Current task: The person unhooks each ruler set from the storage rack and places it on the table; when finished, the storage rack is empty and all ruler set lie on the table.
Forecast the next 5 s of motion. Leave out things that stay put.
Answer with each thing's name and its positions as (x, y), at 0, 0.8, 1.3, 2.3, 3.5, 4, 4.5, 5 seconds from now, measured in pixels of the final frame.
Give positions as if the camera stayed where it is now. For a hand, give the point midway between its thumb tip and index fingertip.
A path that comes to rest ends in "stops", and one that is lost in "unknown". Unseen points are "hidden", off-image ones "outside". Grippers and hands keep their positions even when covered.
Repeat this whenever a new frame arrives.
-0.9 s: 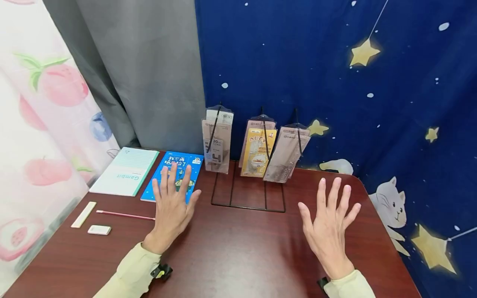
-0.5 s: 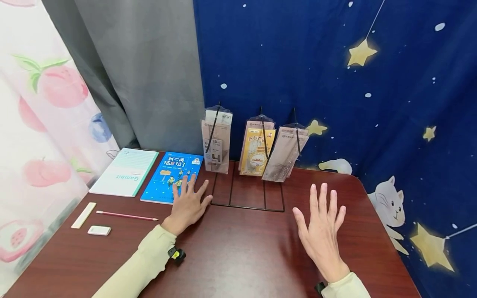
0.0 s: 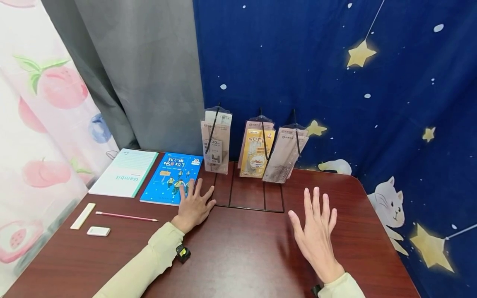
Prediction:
clear ruler set with ink drawing: (284, 154) (285, 154) (284, 156) (291, 195) (320, 195) (315, 198) stops
right hand: (295, 202) (292, 156) (292, 158) (300, 194) (325, 188) (319, 190) (317, 194) (321, 191)

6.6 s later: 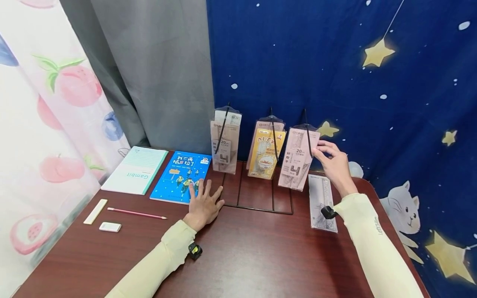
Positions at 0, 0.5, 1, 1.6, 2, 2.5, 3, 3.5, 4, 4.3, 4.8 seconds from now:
pink ruler set: (299, 158) (300, 169) (301, 184) (305, 196) (347, 197) (369, 200) (363, 201) (359, 207) (357, 208) stops
right hand: (309, 149) (310, 160) (313, 174) (318, 186) (361, 183) (386, 184) (373, 187) (369, 196) (366, 201) (371, 196) (347, 169)

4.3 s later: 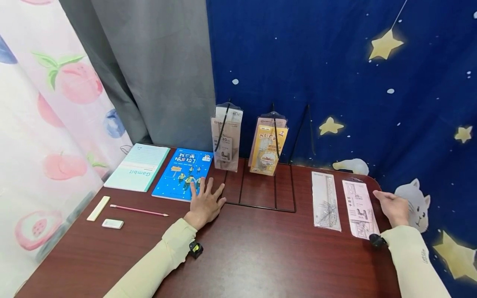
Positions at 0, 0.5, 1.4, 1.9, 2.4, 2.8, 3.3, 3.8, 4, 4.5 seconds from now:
yellow duck ruler set: (268, 151) (268, 151) (269, 151) (270, 157) (273, 173) (275, 188) (287, 202) (327, 237) (338, 253) (338, 271)
right hand: (377, 194) (351, 167) (278, 144) (278, 148) (282, 162) (285, 176) (299, 190) (341, 221) (351, 233) (345, 255)

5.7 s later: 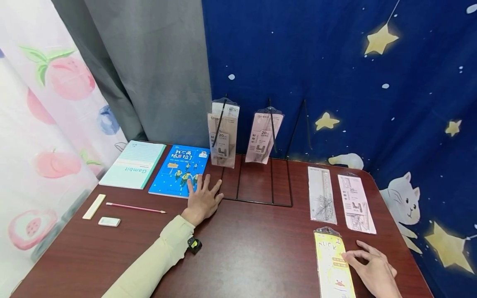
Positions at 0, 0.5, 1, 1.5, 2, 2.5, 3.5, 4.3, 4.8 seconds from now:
pink ruler set: (264, 137) (264, 137) (264, 137) (264, 137) (264, 138) (263, 142) (267, 167) (274, 192) (285, 229)
right hand: (342, 252) (344, 206) (297, 169) (279, 138) (274, 130) (273, 136) (278, 158) (287, 182) (298, 217)

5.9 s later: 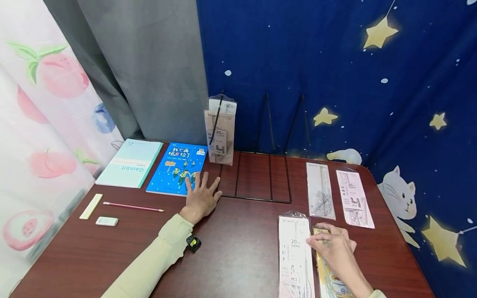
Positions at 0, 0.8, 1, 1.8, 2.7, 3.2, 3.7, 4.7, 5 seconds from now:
pink ruler set: (296, 257) (291, 260) (281, 260) stops
gray-brown ruler set: (219, 138) (219, 138) (219, 138) (219, 138) (220, 139) (218, 149) (216, 162) (221, 195) (237, 218)
right hand: (304, 244) (306, 244) (303, 225) (258, 160) (225, 132) (224, 140) (222, 154) (228, 184) (245, 207)

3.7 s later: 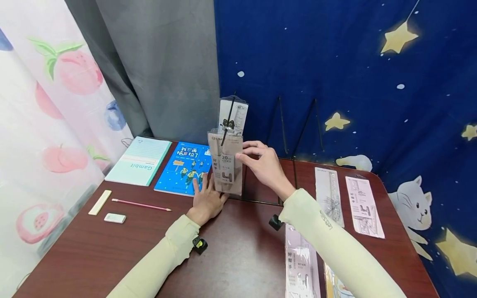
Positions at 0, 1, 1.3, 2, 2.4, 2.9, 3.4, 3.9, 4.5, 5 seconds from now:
gray-brown ruler set: (226, 163) (230, 197) (246, 221) (266, 255) (262, 259) stops
white ruler set with black cartoon: (233, 121) (233, 121) (233, 121) (233, 121) (233, 121) (233, 121) (233, 121) (233, 121) (233, 121) (237, 131)
left hand: (221, 185) (217, 188) (221, 188) (223, 187) (222, 187) (222, 187) (222, 187) (217, 172) (216, 117) (215, 119)
right hand: (232, 155) (238, 186) (255, 210) (272, 241) (271, 242) (276, 238) (288, 194) stops

